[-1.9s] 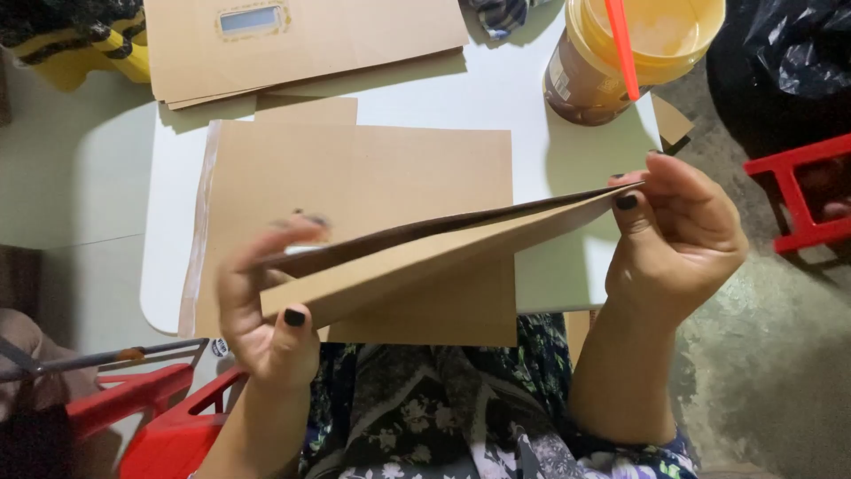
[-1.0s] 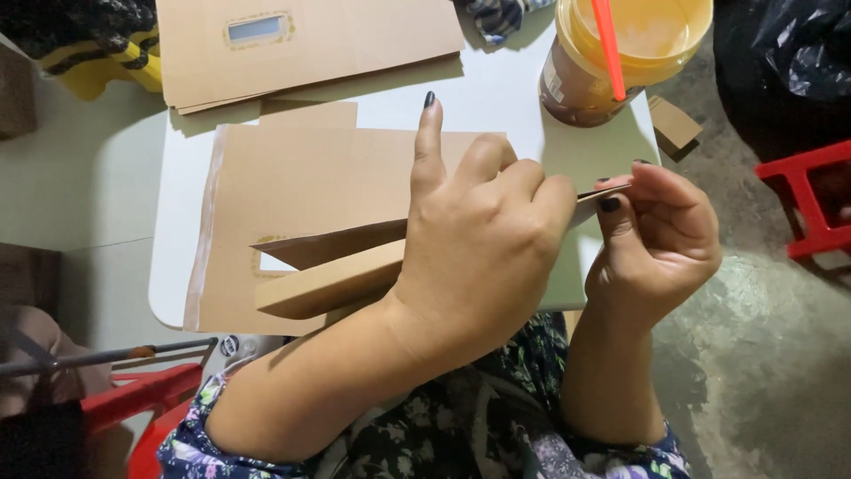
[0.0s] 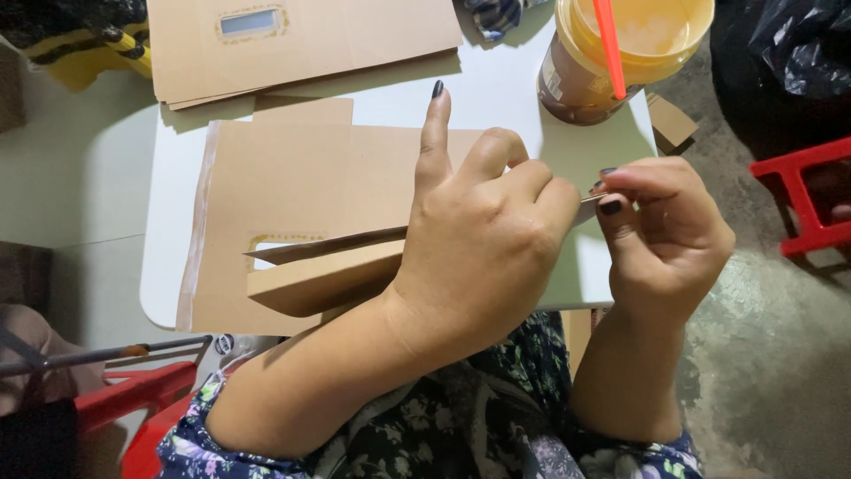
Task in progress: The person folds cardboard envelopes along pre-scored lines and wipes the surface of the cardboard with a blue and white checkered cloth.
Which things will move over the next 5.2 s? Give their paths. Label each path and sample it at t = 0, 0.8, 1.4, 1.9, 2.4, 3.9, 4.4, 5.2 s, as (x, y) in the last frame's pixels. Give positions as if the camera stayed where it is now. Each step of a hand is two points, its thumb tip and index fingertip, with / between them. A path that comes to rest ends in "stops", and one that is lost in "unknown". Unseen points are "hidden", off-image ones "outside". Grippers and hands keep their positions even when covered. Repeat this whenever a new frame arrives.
folded brown cardboard envelope: (425, 253) (419, 253) (328, 274) (265, 268) (289, 239) (323, 252) (342, 261) (340, 261)
blue and white checkered cloth: (495, 16) (495, 16) (495, 16) outside (473, 121) (498, 192) stops
left hand: (530, 191)/(535, 223) (542, 178)/(537, 213) (439, 216)/(437, 260) (374, 221)/(388, 257) (407, 174)/(397, 220) (444, 206)/(440, 242) (411, 235)/(416, 205) (349, 220)/(341, 253)
right hand: (607, 193)/(609, 182) (592, 193)/(598, 151) (479, 65)/(458, 8) (511, 3)/outside (585, 140)/(588, 121) (585, 212)/(595, 218) (521, 238)/(577, 157) (513, 235)/(564, 174)

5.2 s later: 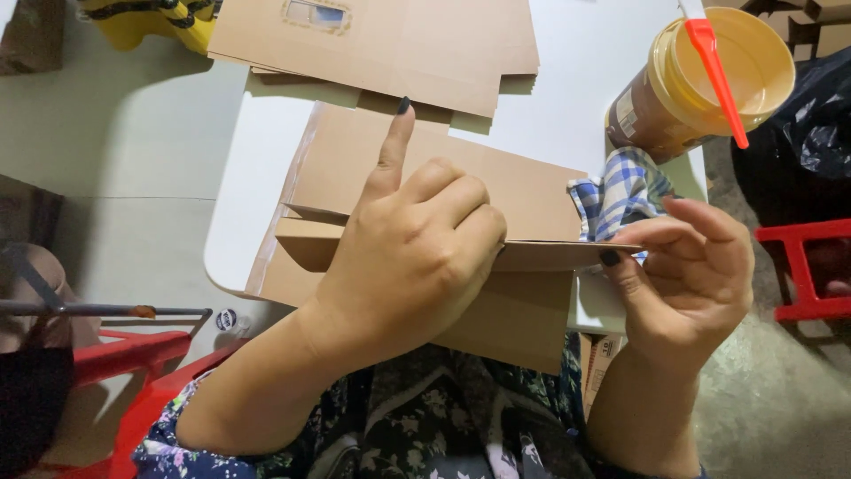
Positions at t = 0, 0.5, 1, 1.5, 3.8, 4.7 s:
folded brown cardboard envelope: (452, 250) (452, 250) (435, 249) (423, 249) (635, 277) (524, 218)
blue and white checkered cloth: (625, 200) (625, 200) (625, 200) (625, 200) (472, 146) (384, 158)
left hand: (487, 213)/(471, 242) (489, 216)/(478, 231) (408, 220)/(399, 225) (398, 213)/(387, 224) (429, 164)/(417, 166) (441, 195)/(453, 179)
right hand: (612, 253)/(674, 205) (556, 233)/(565, 210) (550, 232)/(553, 210) (450, 217)/(446, 223) (779, 319)/(780, 292) (566, 170)/(548, 181)

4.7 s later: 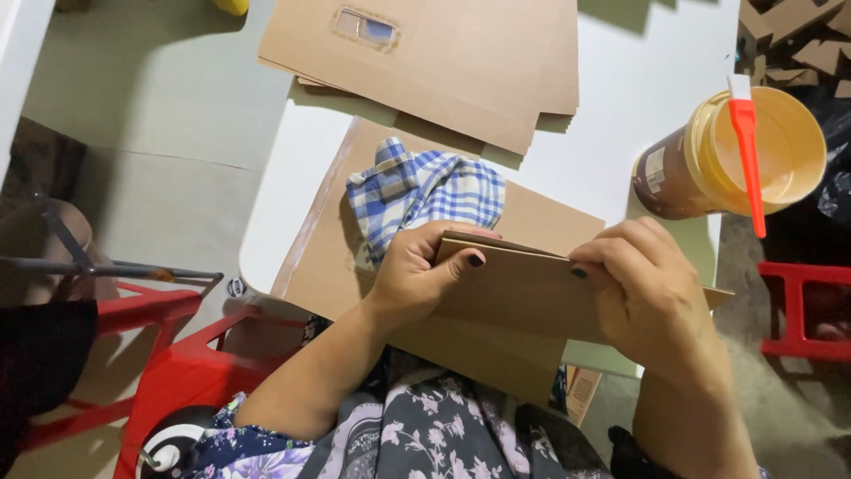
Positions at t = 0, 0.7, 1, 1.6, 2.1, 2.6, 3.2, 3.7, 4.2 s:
folded brown cardboard envelope: (552, 290) (528, 279) (529, 276) (477, 307) (454, 302) (459, 313) (486, 309) (552, 335) (535, 321)
blue and white checkered cloth: (425, 197) (425, 197) (425, 197) (425, 197) (450, 186) (438, 216) (505, 217) (544, 228) (539, 210)
left hand: (479, 257)/(490, 237) (463, 246)/(473, 244) (462, 246)/(471, 246) (394, 269)/(402, 263) (397, 244)/(395, 248) (402, 254)/(398, 253) (416, 253)/(417, 253) (506, 221)/(522, 181) (496, 187)/(501, 183)
right hand: (598, 253)/(580, 259) (562, 255)/(561, 243) (515, 249)/(513, 240) (582, 209)/(578, 171) (516, 167)/(513, 176) (483, 283)/(488, 268) (597, 240)/(580, 214) (618, 321)/(610, 296) (607, 293)/(597, 281)

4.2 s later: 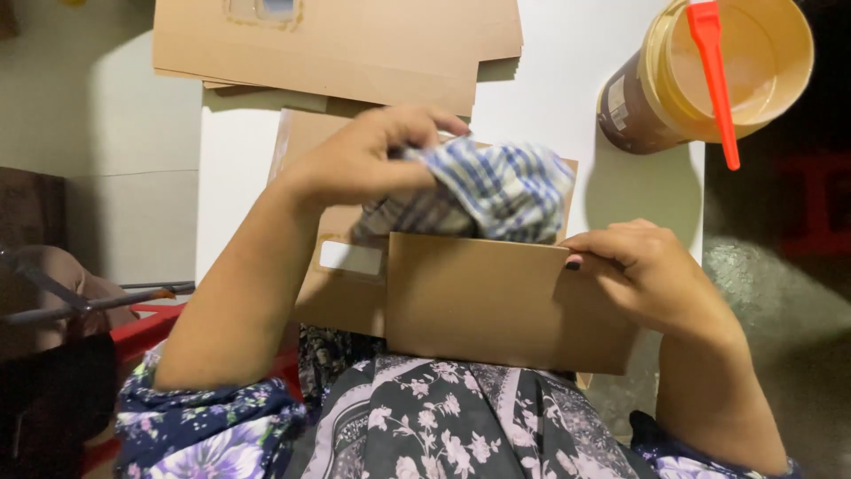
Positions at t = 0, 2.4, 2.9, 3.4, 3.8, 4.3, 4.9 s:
folded brown cardboard envelope: (505, 301) (638, 202) (504, 337) (365, 189) (413, 219) (416, 211) (417, 210)
blue and white checkered cloth: (479, 193) (502, 101) (502, 101) (502, 101) (538, 91) (524, 173) (517, 70)
left hand: (427, 175)/(433, 169) (471, 294)/(446, 216) (304, 211)/(400, 225) (306, 231)/(295, 175) (375, 250)/(321, 197) (465, 281)/(458, 217) (470, 283)/(452, 215)
right hand: (577, 260)/(565, 248) (798, 277)/(771, 259) (668, 323)/(660, 313) (505, 196)/(493, 135) (571, 142)/(571, 124) (497, 286)/(484, 287) (489, 130)/(468, 120)

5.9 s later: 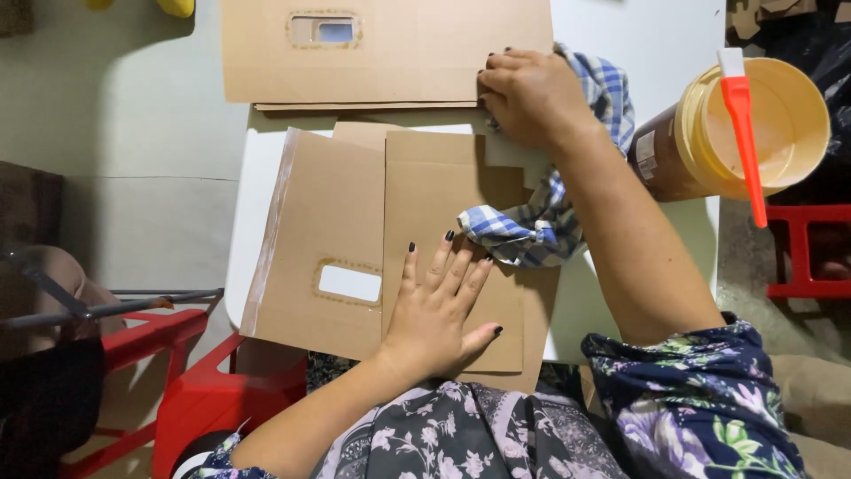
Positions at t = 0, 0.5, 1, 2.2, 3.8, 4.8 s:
folded brown cardboard envelope: (452, 253) (453, 253) (455, 247) (455, 253) (628, 185) (512, 258)
blue and white checkered cloth: (572, 173) (558, 179) (565, 197) (527, 205) (771, 315) (663, 312)
stack of flat windowed cardboard blanks: (386, 51) (419, 83) stops
left hand: (498, 326)/(487, 260) (500, 327)/(485, 263) (501, 333)/(483, 266) (489, 308)/(489, 259) (467, 408)/(432, 416) (551, 335)/(564, 242)
right hand: (481, 91)/(479, 85) (499, 125)/(510, 92) (531, 289)/(525, 274) (545, 249)/(540, 215) (643, 296)/(664, 284) (641, 334)/(647, 309)

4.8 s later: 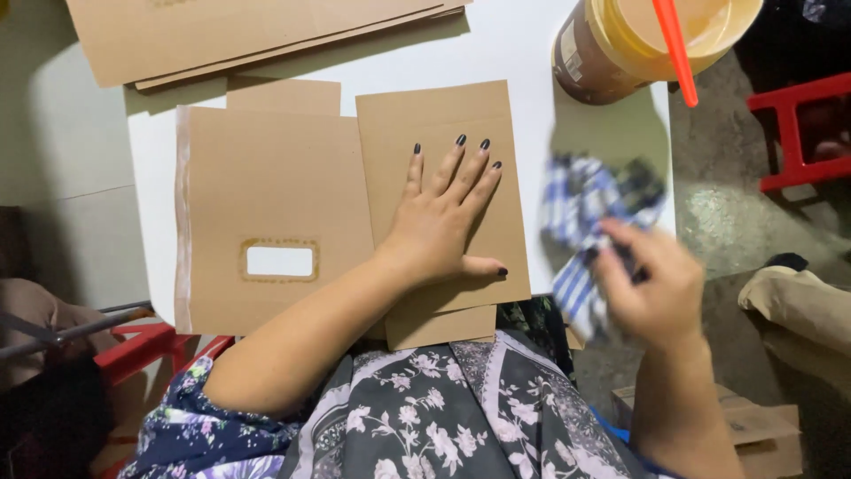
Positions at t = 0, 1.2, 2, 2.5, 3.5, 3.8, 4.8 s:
folded brown cardboard envelope: (443, 200) (440, 198) (441, 201) (438, 200) (421, 203) (406, 189) (360, 210)
blue and white checkered cloth: (598, 226) (540, 186) (593, 195) stops
left hand: (497, 272)/(495, 171) (509, 266)/(486, 159) (491, 218)/(483, 160) (386, 199)/(341, 147) (366, 238)/(371, 248) (339, 232)/(365, 207) (400, 144)/(404, 94)
right hand: (591, 254)/(593, 226) (518, 199)/(528, 210) (616, 231)/(631, 166) (602, 232)/(613, 223) (543, 198)/(533, 143) (501, 211)/(492, 167) (508, 235)/(501, 235)

